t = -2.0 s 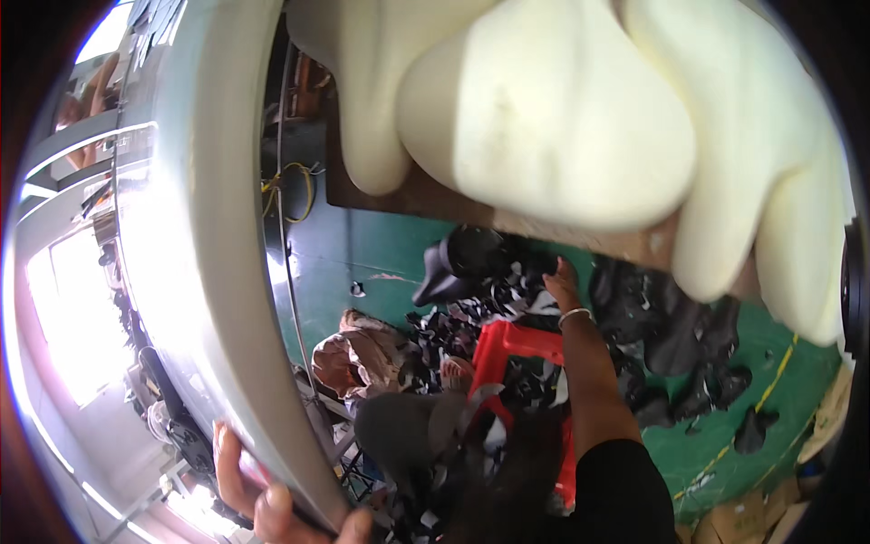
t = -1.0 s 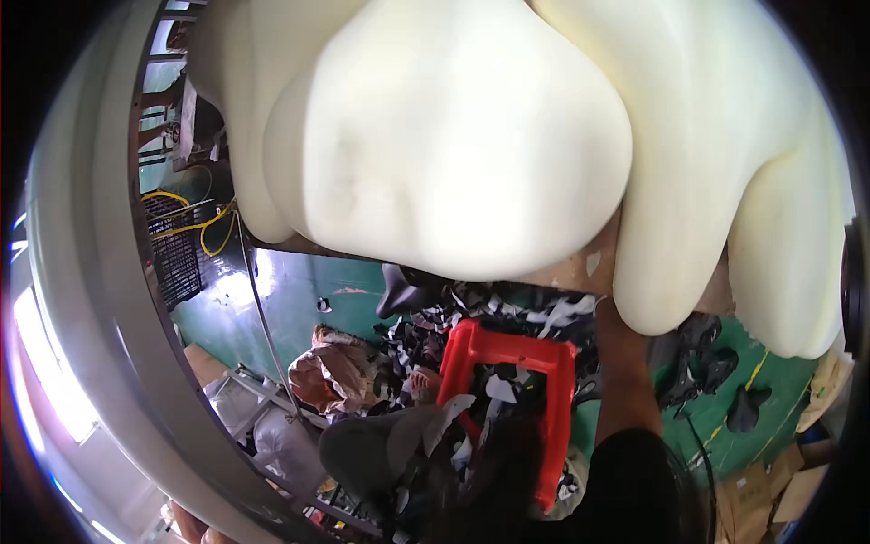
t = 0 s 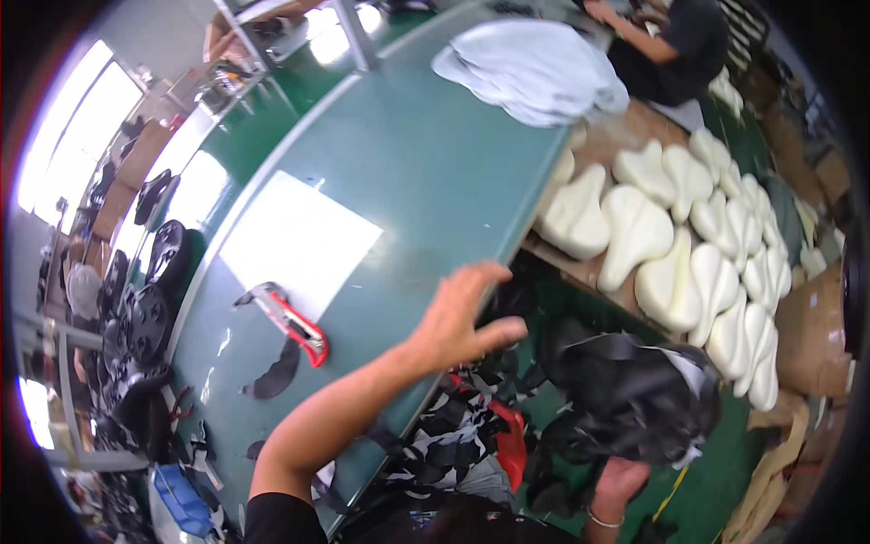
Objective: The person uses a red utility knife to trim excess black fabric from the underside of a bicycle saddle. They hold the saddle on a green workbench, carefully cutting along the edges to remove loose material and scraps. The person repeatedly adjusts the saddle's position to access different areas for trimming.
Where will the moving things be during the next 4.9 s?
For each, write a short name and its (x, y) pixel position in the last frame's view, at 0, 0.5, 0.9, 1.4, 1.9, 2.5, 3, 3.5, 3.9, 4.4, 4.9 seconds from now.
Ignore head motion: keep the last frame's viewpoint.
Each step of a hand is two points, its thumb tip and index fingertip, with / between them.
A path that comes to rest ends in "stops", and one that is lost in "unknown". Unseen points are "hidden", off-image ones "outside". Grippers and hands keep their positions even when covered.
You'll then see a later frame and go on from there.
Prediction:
red utility knife: (290, 324) (290, 324) (290, 324) (290, 324) (290, 324) (290, 324) (290, 324) (290, 324) (290, 324) (290, 324) (296, 348)
black bicycle saddle: (618, 415) (289, 294) (204, 330) (337, 211) (337, 211) (337, 211) (337, 211) (337, 211) (227, 312) (239, 343) (277, 446)
black bicycle saddle: (639, 381) (382, 227) (331, 240) hidden hidden hidden hidden (327, 245) stops
black bicycle saddle: hidden hidden hidden hidden hidden hidden hidden hidden (613, 321) (313, 134) (245, 191)
black bicycle saddle: hidden hidden hidden hidden hidden hidden hidden hidden (624, 247) (298, 176) (285, 189)
red plastic stool: hidden hidden hidden (489, 426) (493, 406) (493, 406) (493, 406) hidden hidden hidden hidden
left hand: (515, 328)/(499, 267) (213, 304)/(209, 282) (156, 277)/(156, 268) (469, 265)/(472, 218) unknown
right hand: (643, 445)/(642, 423) (448, 238)/(397, 235) (357, 231)/(369, 244) (498, 397)/(498, 396) (449, 330)/(438, 346) (550, 344)/(556, 342) (565, 359)/(562, 361) (548, 431)/(537, 423) (672, 374)/(658, 348) (295, 116)/(334, 108) (300, 357)/(285, 338)

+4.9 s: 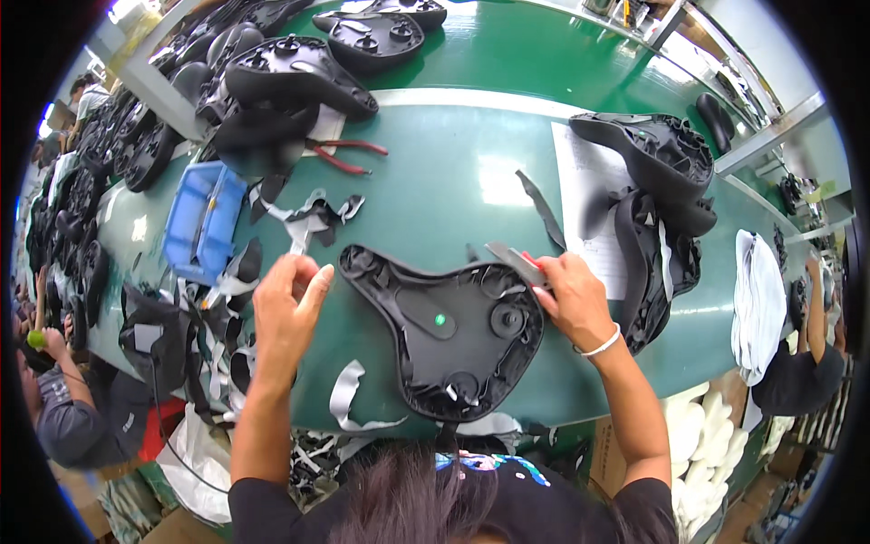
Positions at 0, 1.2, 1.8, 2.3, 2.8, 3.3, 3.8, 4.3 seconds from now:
red utility knife: (527, 267) (494, 417) (539, 314) (524, 320) (531, 352) (493, 346) (481, 401) (490, 367)
black bicycle saddle: (449, 330) (375, 373) (380, 383) (381, 371) (392, 386) (388, 394) (359, 391) (368, 351)
long black fabric strip: hidden hidden hidden hidden hidden (448, 328) (385, 299) (416, 272)
left hand: (338, 278)/(330, 274) (351, 318)/(357, 303) (357, 316)/(334, 291) (390, 307)/(373, 306) (452, 337)/(435, 323) (449, 340)/(440, 338) (351, 255)/(369, 257) (378, 226)/(373, 245)
right hand: (537, 286)/(546, 261) (498, 436)/(504, 393) (519, 339)/(547, 285) (497, 329)/(508, 297) (535, 372)/(544, 328) (516, 374)/(501, 335) (490, 418)/(492, 373) (512, 380)/(495, 340)

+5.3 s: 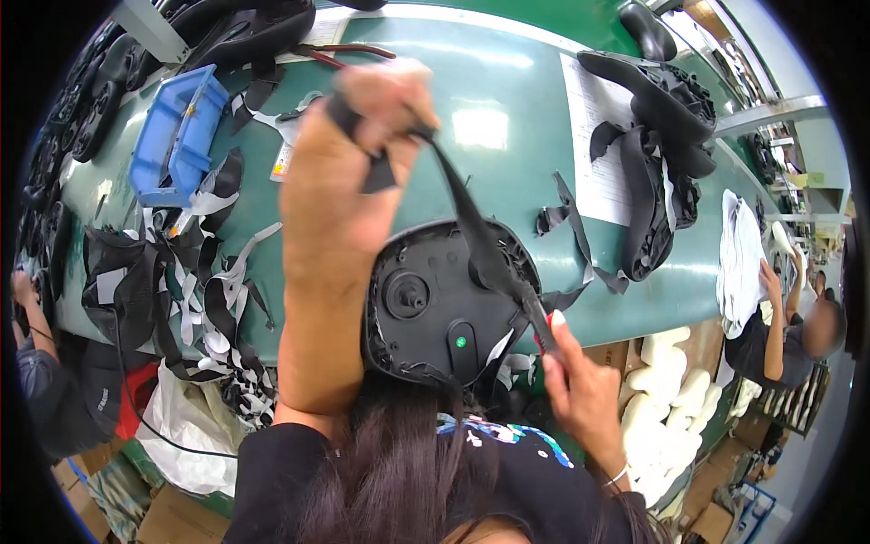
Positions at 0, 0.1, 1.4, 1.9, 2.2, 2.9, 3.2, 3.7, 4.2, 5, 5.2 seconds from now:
red utility knife: (544, 333) (539, 349) (634, 31) (631, 64) (698, 194) (563, 237) (549, 214) (555, 289) (595, 198) (535, 261) (550, 250)
black bicycle saddle: (449, 306) (453, 314) outside outside outside outside hidden hidden hidden hidden hidden
black bicycle saddle: (647, 30) (647, 30) outside outside (689, 99) (409, 225) (430, 192) (405, 252) (425, 266) stops
long black fabric strip: (455, 190) (328, 68) hidden hidden hidden hidden hidden hidden hidden hidden hidden
curved black fabric scrap: hidden hidden hidden hidden hidden hidden hidden hidden hidden (454, 99) (415, 147)
left hand: (388, 94)/(391, 118) (311, 71)/(328, 69) (469, 183)/(481, 160) (482, 301)/(508, 289) (423, 323)/(444, 292) (373, 150)/(384, 158) (426, 127)/(418, 133) (352, 204)/(346, 190) (420, 251)/(402, 205) (467, 137)/(457, 166) (440, 178)/(400, 172)
right hand: (548, 363)/(558, 315) (535, 380)/(552, 335) (629, 16)/(642, 24) (623, 50)/(600, 41) (678, 217)/(631, 168) (563, 249)/(567, 210) (553, 238)/(523, 198) (527, 312)/(552, 261) (558, 214)/(578, 171) (543, 292)/(539, 241) (552, 279)/(535, 233)

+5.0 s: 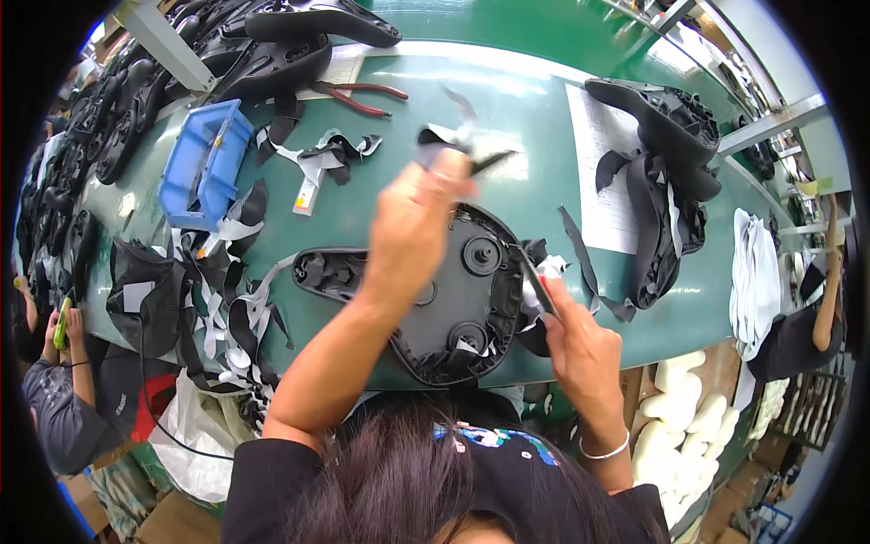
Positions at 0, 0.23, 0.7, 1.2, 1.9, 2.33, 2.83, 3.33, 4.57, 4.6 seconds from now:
red utility knife: (541, 290) (556, 279) (536, 246) (547, 261) (531, 243) (540, 295) (577, 349) (714, 162) (529, 343) (538, 330)
black bicycle saddle: (662, 117) (662, 117) (662, 117) (662, 117) (662, 117) (662, 117) (662, 117) (665, 114) (408, 291) (406, 290)
black bicycle saddle: (438, 296) (443, 290) (447, 302) (435, 284) (454, 308) (437, 325) (435, 327) outside hidden hidden
curved black fabric scrap: (455, 143) (427, 183) (414, 175) stops
black and white fabric strip: hidden hidden hidden (499, 254) (429, 243) (465, 265) (381, 158) (552, 302) hidden hidden
left hand: (470, 177)/(465, 202) (451, 211)/(416, 205) (438, 223)/(397, 200) (487, 263)/(491, 256) (395, 214)/(413, 219) (473, 266)/(442, 257) (416, 220)/(399, 220) (523, 280)/(503, 285) (348, 245)/(348, 230) (349, 250)/(346, 232)
right hand: (549, 319)/(544, 270) (558, 307)/(541, 263) (527, 280)/(546, 223) (529, 284)/(548, 234) (569, 267)/(532, 238) (565, 324)/(548, 279) (567, 360)/(592, 321) (708, 148)/(703, 148) (524, 364)/(543, 316) (522, 349)/(549, 298)

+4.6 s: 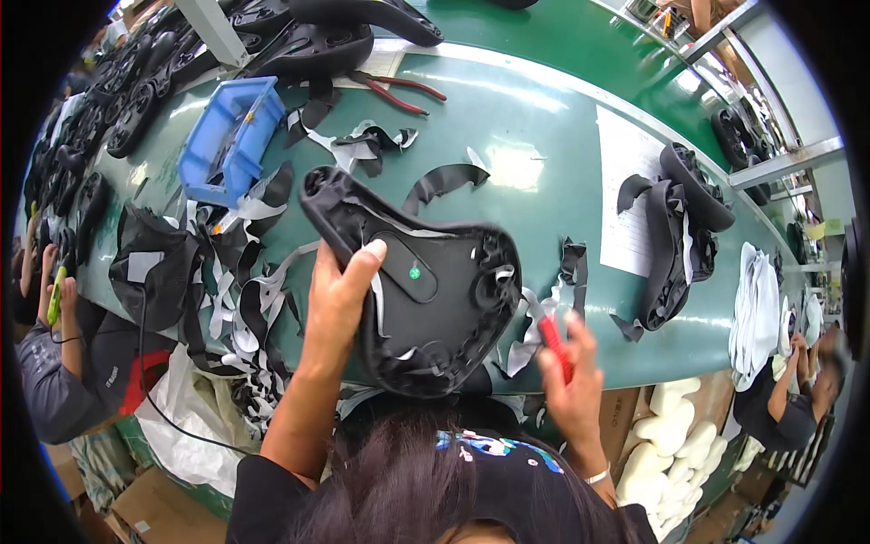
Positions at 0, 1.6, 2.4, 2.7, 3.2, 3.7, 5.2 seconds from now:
red utility knife: (552, 340) (553, 269) (577, 317) (578, 347) (589, 328) (584, 315) (655, 94)
black bicycle saddle: (424, 290) (466, 270) (486, 336) (486, 336) (489, 326) (455, 257) outside
black bicycle saddle: (735, 136) (735, 136) (735, 136) (735, 136) (735, 136) (735, 136) (659, 62)
black and white fabric strip: hidden (491, 195) (484, 268) (544, 170) (407, 189) hidden hidden
left hand: (376, 243)/(371, 225) (492, 180)/(484, 171) (457, 236)/(446, 239) (551, 122)/(533, 159) (408, 177)/(380, 165) (527, 293)/(501, 291) (521, 179)/(520, 175)
right hand: (534, 358)/(565, 309) (563, 299)/(565, 253) (595, 349)/(585, 306) (585, 373)/(588, 331) (560, 342)/(602, 306) (574, 324)/(594, 278) (647, 83)/(654, 86)

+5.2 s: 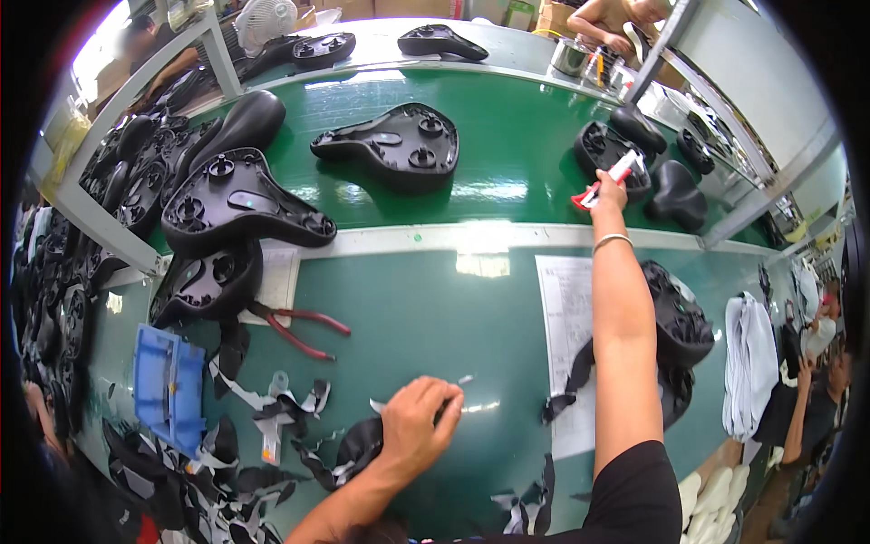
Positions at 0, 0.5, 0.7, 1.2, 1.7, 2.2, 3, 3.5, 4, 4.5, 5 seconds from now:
red utility knife: (608, 181) (537, 279) (504, 495) (520, 478) (539, 525) (494, 503) (496, 490) (488, 479) (522, 517) (518, 522) (508, 485)
black bicycle saddle: (609, 154) (504, 200) (412, 464) (392, 519) outside (391, 533) (406, 525) outside outside outside (399, 543)
black and white fabric strip: hidden hidden hidden hidden hidden (466, 489) (444, 454) (378, 513) (409, 520) (234, 426) (466, 457)
left hand: (457, 397)/(455, 394) (395, 358)/(420, 346) (357, 395)/(389, 376) (374, 456)/(373, 436) (342, 528)/(334, 481) (435, 512)/(422, 492) (428, 476)/(421, 474) (335, 517)/(388, 520) (344, 535)/(358, 494) (224, 413)/(249, 412) (389, 538)/(357, 490)
right hand: (597, 171)/(606, 169) (546, 261)/(540, 249) (491, 501)/(484, 475) (528, 487)/(498, 475) (511, 535)/(530, 507) (474, 529)/(502, 477) (508, 511)/(503, 480) (529, 483)/(487, 475) (546, 534)/(525, 509) (539, 538)/(521, 516) (527, 506)/(520, 480)

